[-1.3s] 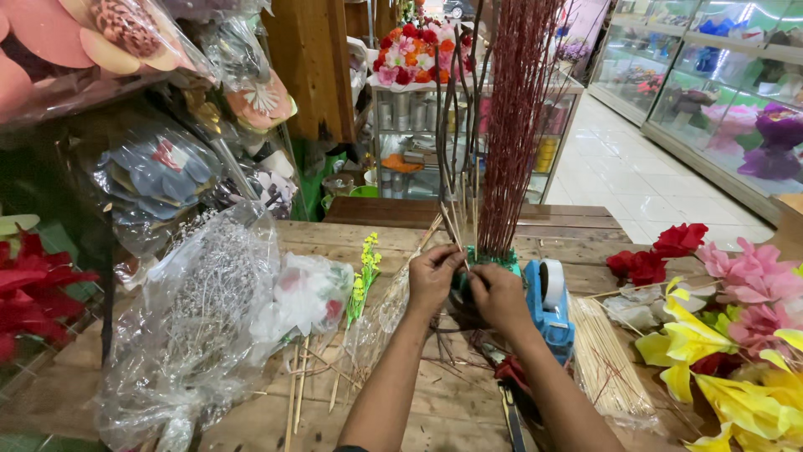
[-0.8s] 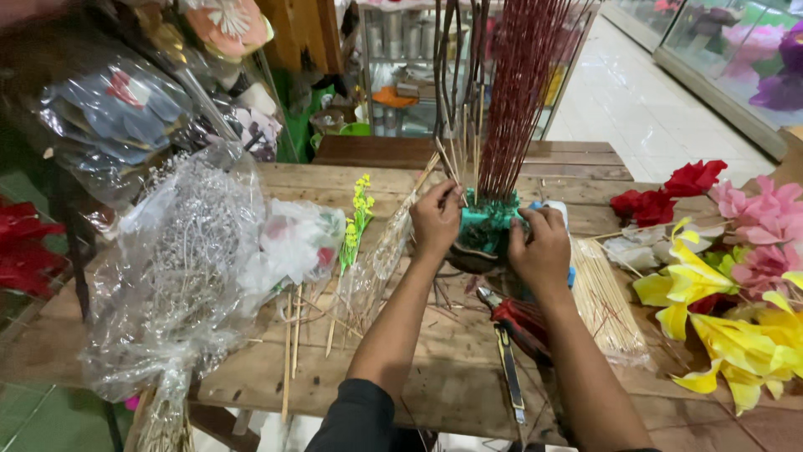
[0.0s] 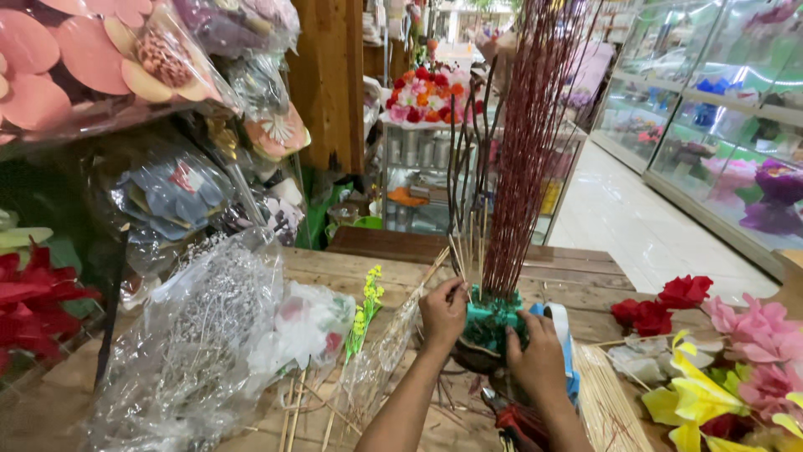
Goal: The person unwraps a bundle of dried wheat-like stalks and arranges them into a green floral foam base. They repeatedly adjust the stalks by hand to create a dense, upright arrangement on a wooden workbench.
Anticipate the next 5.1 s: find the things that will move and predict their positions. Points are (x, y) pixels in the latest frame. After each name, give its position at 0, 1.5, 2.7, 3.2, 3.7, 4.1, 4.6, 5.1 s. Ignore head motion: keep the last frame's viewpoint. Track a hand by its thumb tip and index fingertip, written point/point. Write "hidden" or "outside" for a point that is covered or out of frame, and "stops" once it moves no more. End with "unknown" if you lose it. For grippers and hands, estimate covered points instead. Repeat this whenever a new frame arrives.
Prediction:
red-handled pliers: (516, 422) (516, 422) (516, 422) (516, 422) (516, 422) (511, 422) (516, 425) (549, 450)
thin wooden skewer: (457, 261) (462, 272) (459, 268) (459, 268) (459, 269) (470, 276) stops
left hand: (462, 287)/(464, 278) (466, 299)/(469, 299) (466, 295)/(464, 300) (464, 295)/(464, 301) (464, 293)/(462, 296) (447, 343)/(450, 345) (488, 410)/(490, 406) (473, 396)/(467, 397)
right hand: (511, 330)/(518, 310) (507, 333)/(516, 312) (506, 335)/(516, 312) (506, 336)/(514, 315) (512, 334)/(522, 314) (510, 441)/(509, 428) outside/(539, 445) outside

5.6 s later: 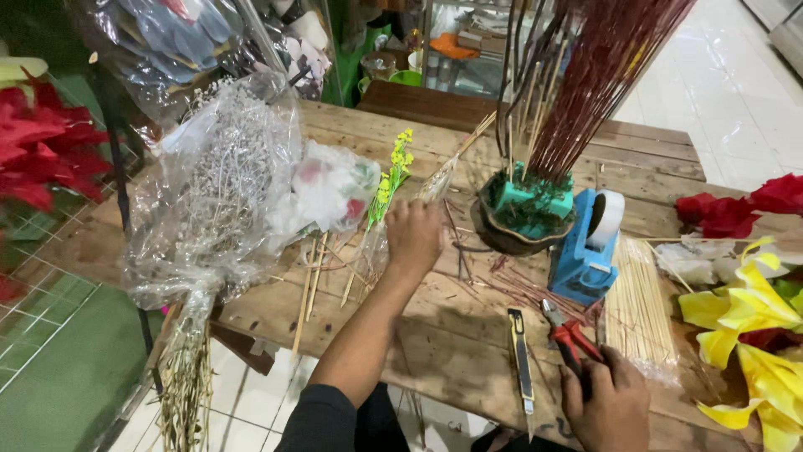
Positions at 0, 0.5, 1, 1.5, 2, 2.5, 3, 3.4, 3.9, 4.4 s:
bundle of dried wheat stalks: (429, 195) (431, 195) (441, 240) (535, 84) (470, 177) (455, 259) (438, 239) (437, 243) (445, 252) (447, 252)
narrow clear plastic sleeve: (424, 201) (424, 203) (433, 261) (552, 69) (469, 121) (440, 175) (414, 166) (406, 172) (416, 177) (415, 173)
red-handled pliers: (572, 340) (578, 335) (576, 358) stops
yellow and black utility knife: (522, 362) (522, 362) (522, 362) (522, 362) (522, 362) (522, 362) (516, 354) (552, 284) (501, 290) (488, 289)
left hand: (432, 224)/(434, 208) (420, 229)/(411, 209) (436, 255)/(437, 235) (427, 208)/(421, 187) (412, 218)/(458, 199) (454, 244)/(452, 244) (448, 222)/(436, 219) (450, 219)/(441, 216) (458, 233)/(449, 234) (458, 234)/(445, 236)
right hand: (569, 370)/(586, 361) (565, 370)/(578, 343) (449, 268)/(452, 221) (479, 121)/(467, 131) (463, 20)/(481, 66) (494, 252)/(496, 235) (530, 362)/(512, 346) (547, 314)/(547, 303) (490, 310)/(491, 297) (484, 314)/(485, 305)

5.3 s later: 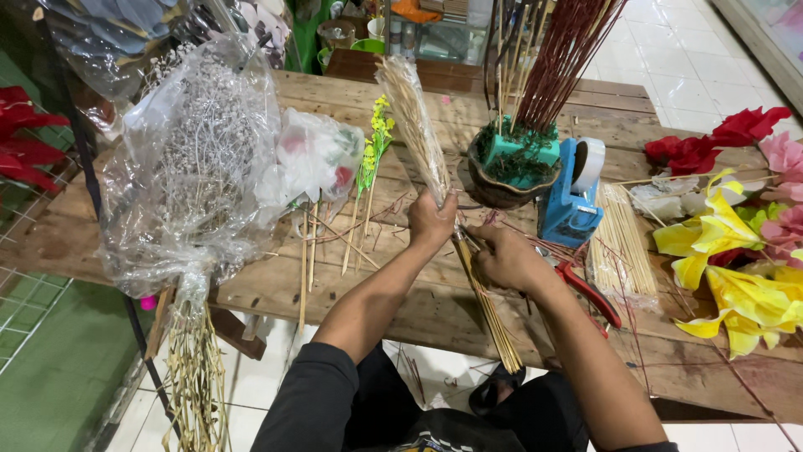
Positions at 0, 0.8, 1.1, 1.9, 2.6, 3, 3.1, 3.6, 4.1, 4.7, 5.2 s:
bundle of dried wheat stalks: (449, 216) (449, 217) (451, 225) (462, 212) (468, 216) (465, 223) (467, 227) (472, 230) (457, 217) (466, 208) (453, 217)
narrow clear plastic sleeve: (415, 132) (424, 131) (422, 144) (422, 138) (437, 141) (432, 143) (438, 144) (438, 152) (411, 143) (437, 152) (425, 158)
yellow and black utility knife: (472, 239) (479, 254) (490, 281) (498, 220) (505, 223) (503, 224) (500, 227) (505, 229) (505, 235) (516, 230) (511, 265)
left hand: (453, 193)/(444, 202) (450, 194)/(445, 202) (448, 192)/(444, 201) (460, 186)/(453, 193) (446, 200)/(448, 193) (451, 180)/(447, 181) (450, 181)/(445, 181) (425, 172)/(434, 179) (418, 169)/(422, 168) (484, 228)/(471, 225) (447, 170)/(444, 177)
right hand: (482, 253)/(465, 233) (479, 268)/(468, 253) (485, 288)/(474, 273) (480, 229)/(479, 216) (485, 226)/(482, 214) (476, 231)/(476, 216) (465, 240)/(469, 224) (476, 235)/(481, 229) (478, 253)/(476, 241) (477, 242)/(482, 227) (483, 286)/(481, 271)

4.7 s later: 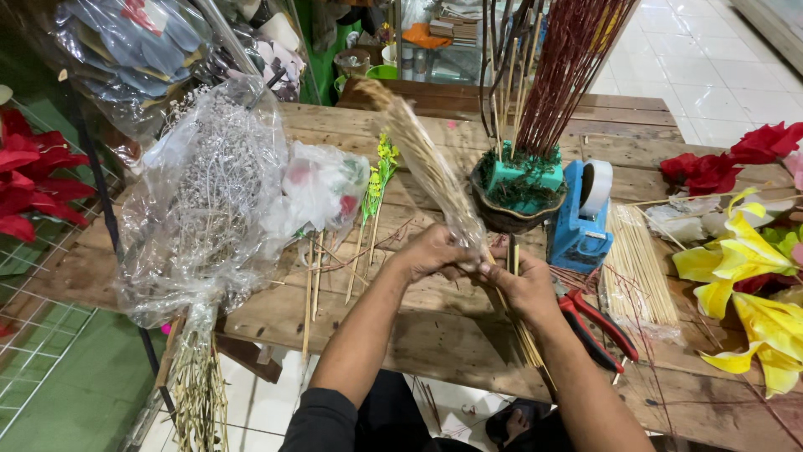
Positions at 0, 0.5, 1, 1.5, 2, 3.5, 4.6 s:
bundle of dried wheat stalks: (467, 232) (453, 243) (462, 230) (461, 216) (452, 206) (326, 127) (316, 161)
narrow clear plastic sleeve: (435, 178) (422, 185) (454, 210) (455, 209) (463, 232) (507, 297) (389, 251)
yellow and black utility knife: (513, 257) (507, 292) (509, 274) (514, 277) (523, 276) (560, 309) (406, 269)
left hand: (484, 253)/(473, 249) (444, 196)/(442, 203) (495, 258)/(490, 274) (471, 226)/(470, 228) (425, 177)/(428, 187) (264, 60)/(269, 64) (244, 10)/(232, 10)
right hand: (478, 267)/(484, 252) (486, 313)/(484, 297) (487, 288)/(500, 269) (475, 294)/(495, 270) (491, 292)/(495, 261) (533, 324)/(546, 334) (389, 282)/(391, 276)

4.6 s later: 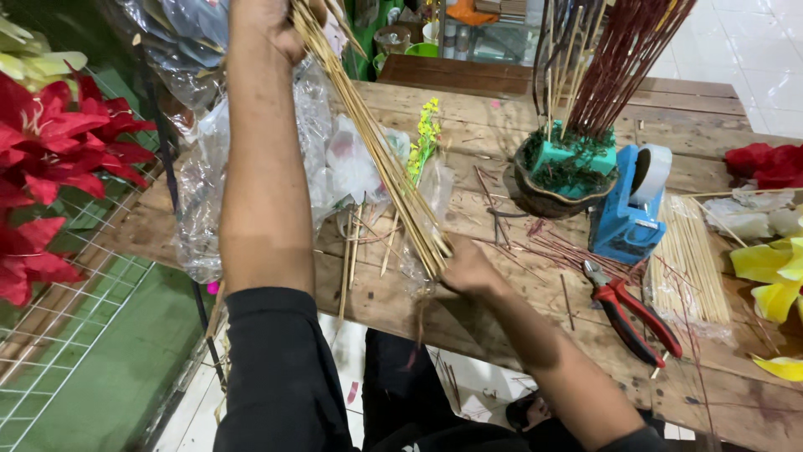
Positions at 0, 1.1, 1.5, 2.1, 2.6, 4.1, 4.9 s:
bundle of dried wheat stalks: (364, 132) (523, 241) (524, 250) stops
narrow clear plastic sleeve: (429, 226) (432, 233) (442, 272) (471, 308) (439, 332) (345, 188) (347, 197)
yellow and black utility knife: (444, 245) (536, 261) (547, 224) (486, 171) (482, 141) (527, 190) (549, 223)
left hand: outside (457, 176)/(434, 180) (466, 219)/(454, 218) (474, 278)/(458, 255) (442, 308)/(435, 329) (375, 143)/(365, 130) (499, 208)/(479, 213)
right hand: (427, 257)/(429, 251) (523, 274)/(531, 259) (524, 228)/(527, 237) (472, 181)/(478, 190) (471, 152)/(474, 164) (519, 212)/(527, 208) (533, 235)/(537, 219)

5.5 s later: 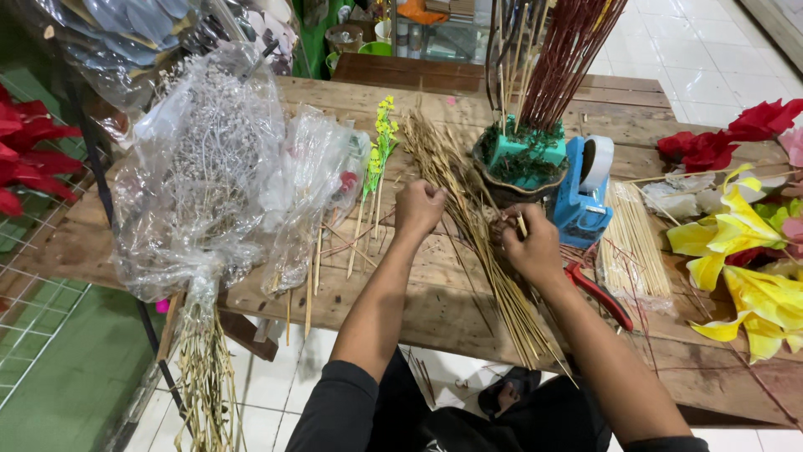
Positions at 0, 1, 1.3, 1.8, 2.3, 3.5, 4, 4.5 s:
yellow and black utility knife: (521, 226) (514, 233) (509, 231) (528, 233) (519, 245) (606, 268) (617, 287) (594, 267)
few loose wheat stalks: hidden hidden hidden (484, 142) (444, 154) (408, 169) (406, 156) (413, 162)
left hand: (446, 193)/(439, 198) (459, 188)/(443, 172) (472, 205)/(470, 196) (465, 205)/(463, 183) (469, 190)/(473, 193) (414, 166)/(420, 166) (408, 164)/(419, 166) (417, 167)/(424, 167)
right hand: (507, 227)/(507, 212) (510, 246)/(514, 238) (508, 241)/(512, 236) (508, 230)/(520, 234) (503, 253)/(513, 236) (578, 266)/(593, 287) (541, 270)/(550, 247) (504, 245)/(511, 247)

